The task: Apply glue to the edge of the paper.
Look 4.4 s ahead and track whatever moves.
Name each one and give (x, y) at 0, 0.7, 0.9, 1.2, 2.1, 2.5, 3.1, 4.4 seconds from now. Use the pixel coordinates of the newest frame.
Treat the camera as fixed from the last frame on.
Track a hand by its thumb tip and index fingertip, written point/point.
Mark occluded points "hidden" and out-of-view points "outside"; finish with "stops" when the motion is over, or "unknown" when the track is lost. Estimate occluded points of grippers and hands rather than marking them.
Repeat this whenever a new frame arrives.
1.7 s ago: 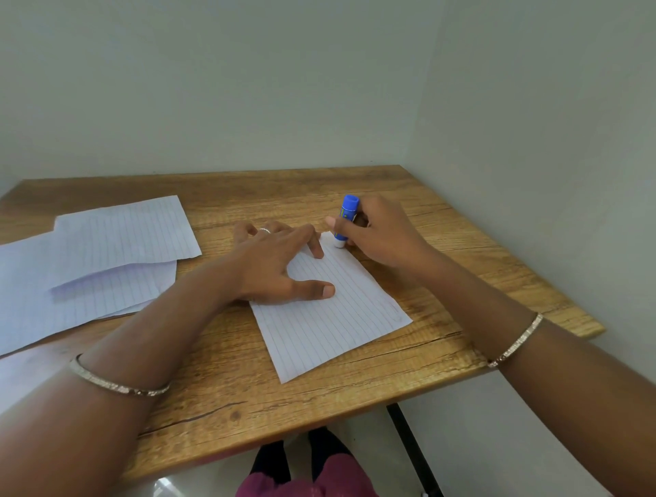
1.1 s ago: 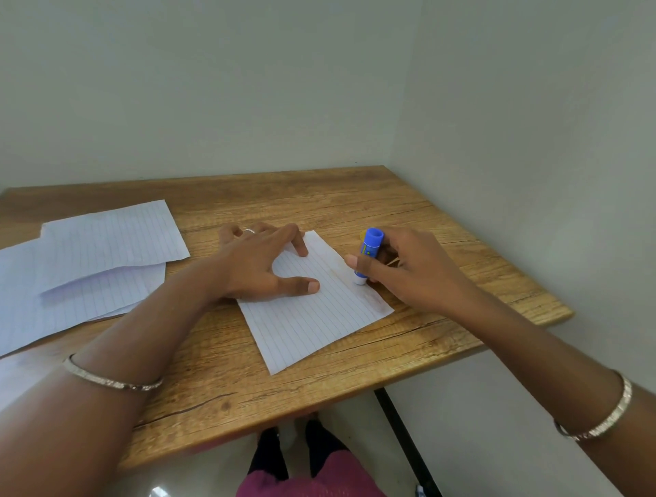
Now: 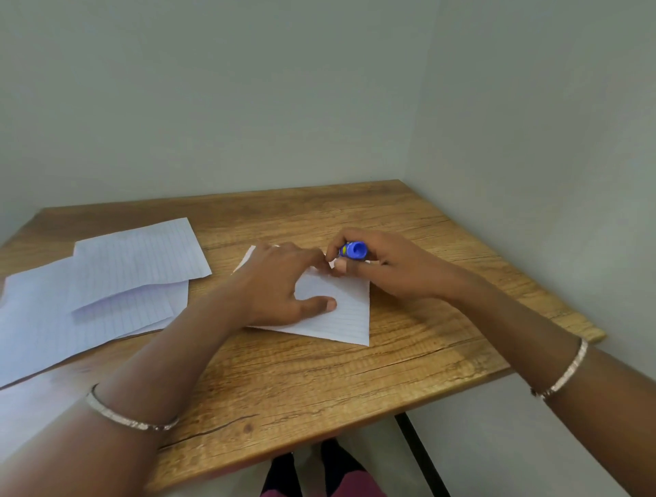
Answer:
blue glue stick: (353, 251) (355, 233) (354, 234) (359, 241) (385, 280) (401, 306) (357, 241) (420, 241)
left hand: (334, 298)/(330, 270) (350, 309)/(339, 254) stops
right hand: (337, 263)/(330, 262) (340, 228)/(357, 240) (338, 229)/(357, 240) (342, 237)/(362, 247) (366, 276)/(387, 287) (380, 299)/(399, 311) (339, 240)/(361, 247) (411, 239)/(413, 231)

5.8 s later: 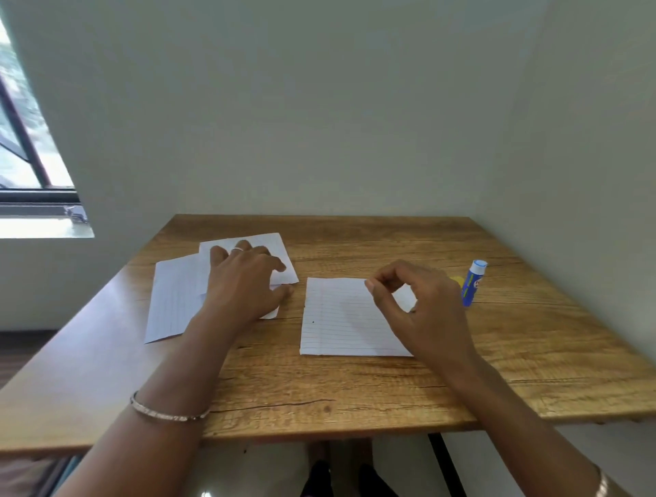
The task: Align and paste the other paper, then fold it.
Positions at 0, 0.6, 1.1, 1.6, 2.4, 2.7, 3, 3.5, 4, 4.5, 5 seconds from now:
lined paper sheet: (247, 262) (244, 266) (238, 269) (305, 254) (382, 308) (385, 295) (379, 300) (371, 311) stops
left hand: (291, 283)/(280, 264) (307, 279)/(292, 269) (283, 259)/(284, 248) (294, 192)/(301, 178) (305, 247)/(308, 256) (323, 259)/(320, 262) (315, 262)/(314, 269) (315, 268)/(306, 271) (313, 272)/(305, 276) (311, 275)/(305, 276) (312, 279)/(306, 276)
right hand: (372, 282)/(374, 289) (372, 300)/(375, 305) (370, 300)/(373, 305) (375, 232)/(382, 216) (411, 254)/(414, 252) (419, 253)/(419, 257) (408, 265)/(411, 270) (400, 270)/(407, 275) stops

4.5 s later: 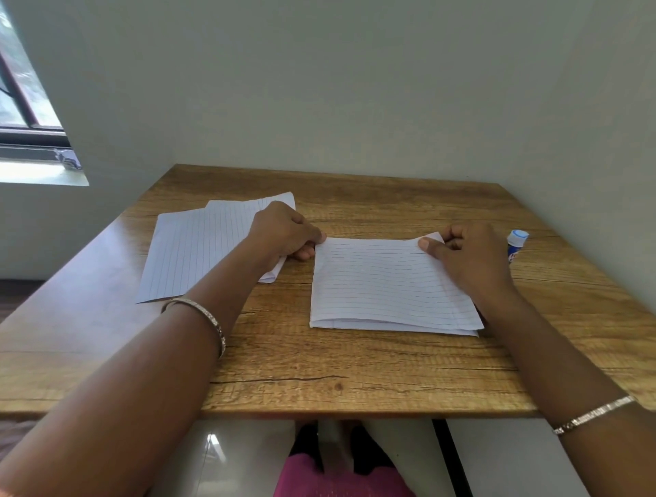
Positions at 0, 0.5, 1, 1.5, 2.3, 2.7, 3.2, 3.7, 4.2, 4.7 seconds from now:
lined paper sheet: (387, 282) (386, 284) (387, 285) (388, 286) (383, 290) (386, 290) (383, 288) (383, 287) (398, 236) (373, 243)
left hand: (323, 237)/(316, 238) (323, 242)/(317, 238) (343, 248)/(362, 239) (362, 279)/(359, 237) (364, 281)/(354, 241) (360, 275)/(350, 243) (345, 247)/(324, 234) (357, 237)/(347, 227) (403, 169)/(402, 176) (373, 168)/(374, 170)
right hand: (423, 236)/(430, 239) (421, 239)/(429, 238) (419, 241)/(428, 241) (432, 235)/(438, 239) (354, 257)/(356, 258) (414, 233)/(429, 267) (417, 250)/(433, 231) (411, 246)/(431, 206) (418, 157)/(436, 120) (397, 154)/(398, 161)

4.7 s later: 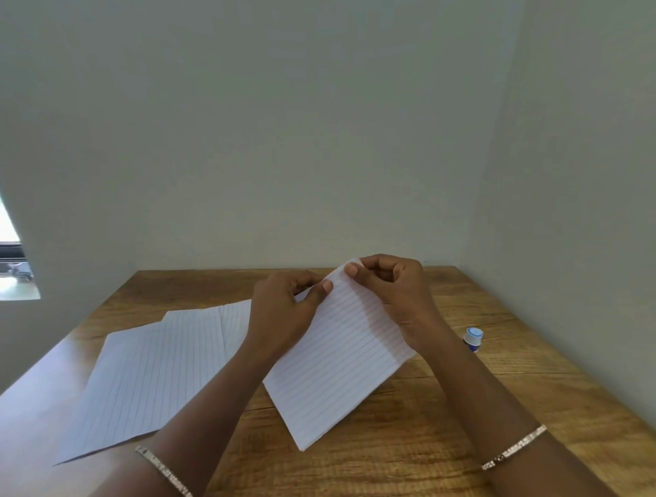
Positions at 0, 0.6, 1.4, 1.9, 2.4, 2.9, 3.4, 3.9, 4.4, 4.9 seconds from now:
lined paper sheet: (334, 354) (332, 363) (320, 358) (324, 349) (320, 333) (322, 330) (331, 338) (343, 350) (343, 356) (348, 368)
left hand: (327, 278)/(330, 278) (332, 274)/(335, 270) (295, 257)/(297, 268) (282, 254)/(287, 265) (269, 251)/(276, 264) (272, 251)/(278, 261) (272, 248)/(295, 262) (316, 275)/(310, 278) (312, 276)/(315, 279) (329, 276)/(322, 280)
right hand: (348, 265)/(351, 269) (339, 282)/(343, 286) (338, 288)/(344, 291) (351, 272)/(355, 273) (364, 265)/(373, 262) (366, 264)/(375, 266) (369, 264)/(383, 251) (370, 251)/(365, 254) (360, 265)/(360, 275) (358, 255)/(354, 277)

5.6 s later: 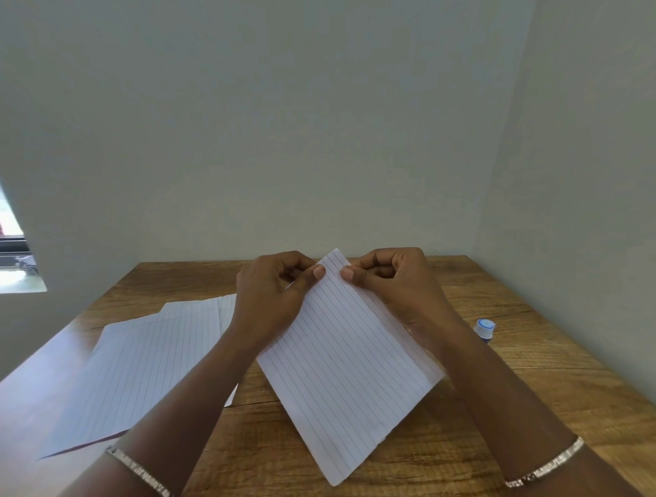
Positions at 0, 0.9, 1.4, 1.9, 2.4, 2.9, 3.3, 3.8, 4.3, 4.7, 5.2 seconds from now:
lined paper sheet: (342, 364) (331, 351) (321, 330) (319, 312) (320, 307) (317, 298) (316, 292) (323, 294) (335, 302) (325, 318) (327, 340)
left hand: (320, 264)/(321, 268) (302, 247)/(301, 262) (282, 237)/(281, 260) (261, 232)/(265, 256) (252, 234)/(256, 264) (250, 230)/(260, 273) (246, 232)/(251, 277) (250, 234)/(254, 281) (288, 246)/(287, 264) (312, 247)/(310, 234) (318, 251)/(318, 261)
right hand: (343, 268)/(349, 269) (339, 282)/(344, 287) (344, 271)/(352, 278) (361, 256)/(367, 263) (371, 249)/(378, 266) (362, 251)/(373, 238) (348, 270)/(350, 254) (360, 243)/(363, 261) (382, 237)/(378, 268) (353, 260)/(351, 255) (356, 250)/(348, 272)

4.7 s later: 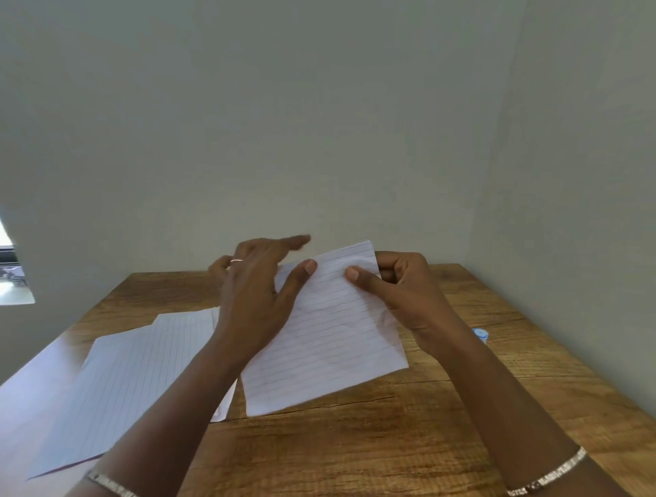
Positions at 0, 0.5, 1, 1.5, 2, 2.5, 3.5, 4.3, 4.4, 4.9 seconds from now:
lined paper sheet: (320, 329) (322, 351) (333, 366) (320, 354) (314, 367) (306, 358) (333, 347) (343, 373) (348, 373) (344, 382)
left hand: (307, 258)/(305, 244) (313, 262)/(313, 271) (317, 262)/(322, 293) (310, 269)/(311, 278) (324, 276)/(315, 279) (297, 263)/(299, 274) (296, 266)/(302, 274) (316, 273)/(323, 287) (324, 277)/(325, 289) (323, 278)/(325, 297)
right hand: (348, 270)/(346, 265) (351, 261)/(343, 283) (349, 266)/(350, 276) (342, 277)/(347, 287) (330, 291)/(333, 295) (341, 293)/(348, 294) (368, 265)/(367, 263) (339, 283)/(345, 284) (340, 283)/(346, 287) (336, 281)/(339, 290)

